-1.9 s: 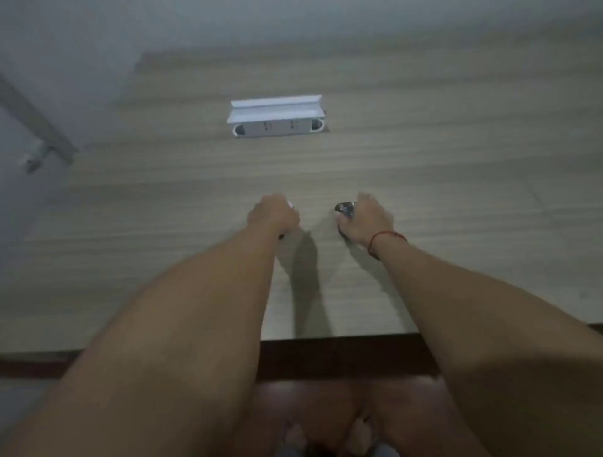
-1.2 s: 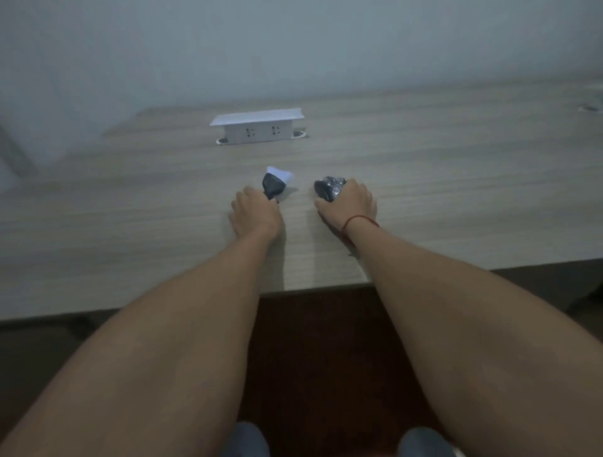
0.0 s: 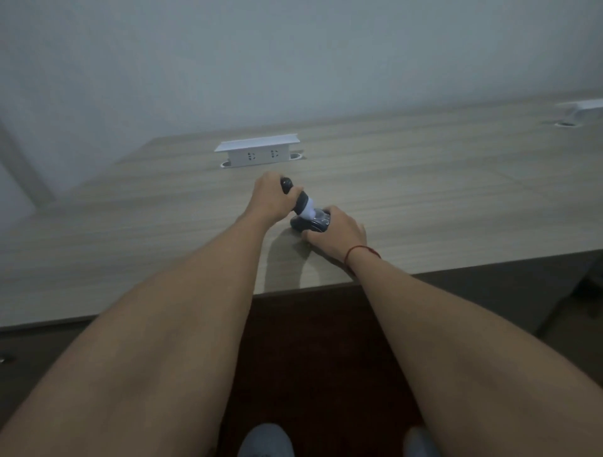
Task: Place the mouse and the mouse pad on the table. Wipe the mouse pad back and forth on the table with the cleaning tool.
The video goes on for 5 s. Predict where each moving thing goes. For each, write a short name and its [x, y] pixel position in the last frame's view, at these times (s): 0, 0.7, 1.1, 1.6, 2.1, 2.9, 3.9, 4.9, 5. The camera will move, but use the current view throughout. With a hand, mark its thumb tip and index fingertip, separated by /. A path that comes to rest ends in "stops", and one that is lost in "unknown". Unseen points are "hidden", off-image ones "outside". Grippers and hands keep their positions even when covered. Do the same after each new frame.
black cleaning brush with white bristles: [299, 200] [290, 208] [284, 204] [294, 204] [276, 210] [284, 194] [271, 210] [273, 209] [280, 202]
left hand: [299, 186]/[288, 198] [291, 193]/[282, 202] [287, 188]/[276, 194] [291, 188]/[282, 193] [277, 198]/[264, 203] [283, 183]/[277, 195] [271, 195]/[259, 204] [275, 193]/[269, 202] [280, 189]/[277, 201]
right hand: [302, 232]/[319, 217] [297, 233]/[315, 220] [297, 231]/[314, 219] [296, 233]/[313, 221] [300, 237]/[316, 216] [295, 234]/[311, 218] [294, 221]/[331, 211] [285, 231]/[312, 217] [285, 231]/[310, 217]

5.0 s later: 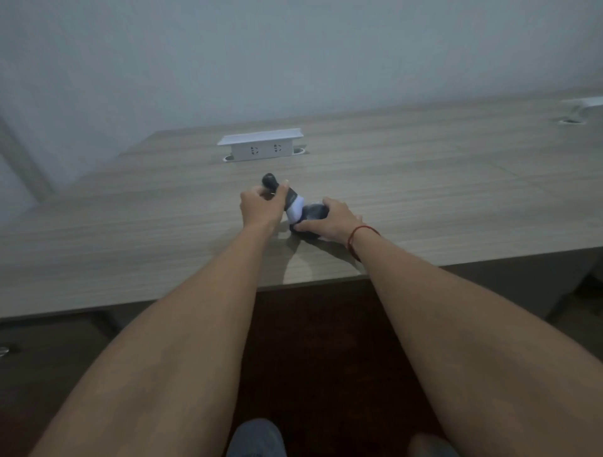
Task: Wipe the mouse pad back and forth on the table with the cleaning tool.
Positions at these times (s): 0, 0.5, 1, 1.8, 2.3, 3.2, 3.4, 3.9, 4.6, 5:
black cleaning brush with white bristles: [285, 196] [279, 208] [283, 199] [295, 191] [289, 201] [287, 208] [285, 204] [297, 211] [278, 210] [273, 208]
left hand: [286, 183]/[281, 195] [286, 195]/[278, 202] [287, 188]/[278, 195] [297, 181]/[290, 188] [291, 186]/[284, 196] [290, 193]/[284, 201] [288, 188]/[281, 193] [301, 201]/[289, 200] [281, 195]/[270, 199] [275, 191]/[261, 192]
right hand: [290, 226]/[314, 211] [287, 229]/[318, 201] [291, 227]/[316, 199] [303, 226]/[321, 213] [300, 227]/[320, 211] [303, 228]/[320, 210] [308, 228]/[322, 211] [304, 222]/[321, 218] [306, 236]/[319, 208] [300, 236]/[314, 208]

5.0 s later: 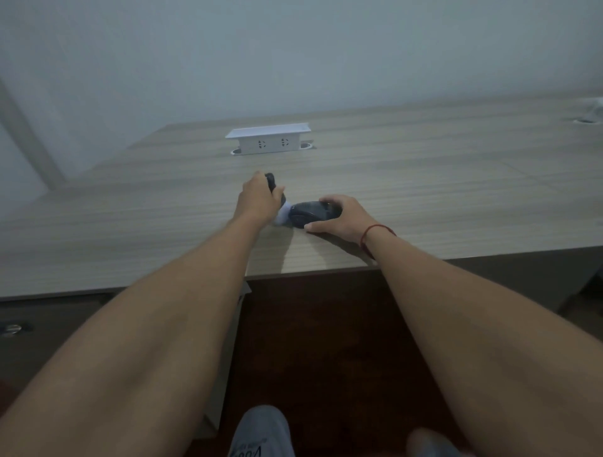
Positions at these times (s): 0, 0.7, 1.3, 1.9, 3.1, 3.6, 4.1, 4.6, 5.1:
black cleaning brush with white bristles: [278, 199] [276, 196] [296, 209] [270, 206] [280, 191] [280, 195] [294, 197] [296, 196] [302, 194]
left hand: [280, 181]/[267, 182] [270, 181]/[258, 185] [295, 195]/[292, 206] [268, 193]/[263, 201] [273, 181]/[270, 187] [274, 182]/[269, 190] [296, 184]/[288, 189] [300, 176]/[289, 180] [301, 175]/[286, 177]
right hand: [304, 227]/[319, 200] [302, 217]/[321, 202] [305, 202]/[328, 206] [317, 218]/[332, 197] [305, 199]/[314, 206] [289, 215]/[327, 194] [298, 226]/[320, 207] [300, 226]/[318, 209] [299, 226]/[322, 206]

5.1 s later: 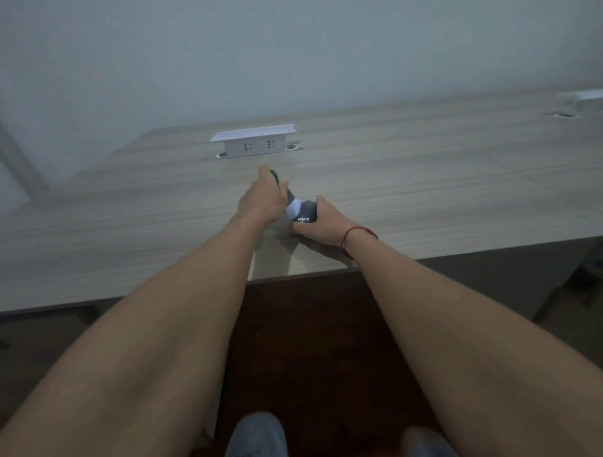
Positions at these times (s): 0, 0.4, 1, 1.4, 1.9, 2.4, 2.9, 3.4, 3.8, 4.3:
black cleaning brush with white bristles: [286, 196] [274, 208] [277, 203] [272, 203] [278, 216] [272, 202] [280, 214] [268, 187] [273, 189] [279, 199]
left hand: [284, 178]/[270, 179] [268, 188]/[253, 189] [269, 187]/[262, 196] [268, 186]/[254, 189] [271, 198]/[260, 201] [264, 183]/[255, 189] [266, 193]/[256, 194] [262, 168]/[253, 173] [270, 174]/[260, 173] [280, 185]/[266, 179]
right hand: [284, 229]/[308, 208] [291, 218]/[308, 211] [306, 202]/[312, 208] [306, 201]/[314, 207] [305, 201]/[314, 208] [311, 204]/[312, 216] [311, 205]/[309, 219] [287, 231]/[310, 201] stops

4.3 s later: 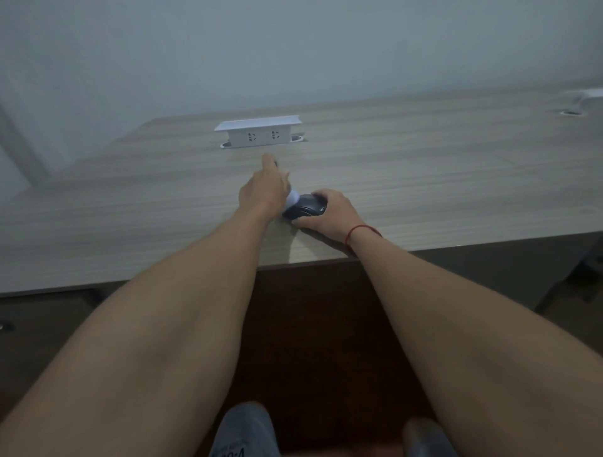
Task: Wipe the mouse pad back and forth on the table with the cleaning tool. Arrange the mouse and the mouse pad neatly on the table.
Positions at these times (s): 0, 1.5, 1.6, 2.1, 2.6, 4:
black computer mouse: [306, 206] [306, 209] [306, 209] [306, 206] [322, 202] [318, 196]
black cleaning brush with white bristles: [285, 188] [294, 179] [295, 183] [290, 183] [288, 193] [280, 203]
left hand: [286, 174]/[273, 168] [292, 162]/[281, 165] [295, 167]/[284, 167] [288, 167]/[280, 166] [284, 180]/[277, 191] [286, 198]/[271, 204]
right hand: [291, 223]/[308, 197] [291, 225]/[312, 196] [291, 225]/[322, 188] [285, 222]/[328, 184] [323, 191]/[328, 203] [319, 187]/[325, 194]

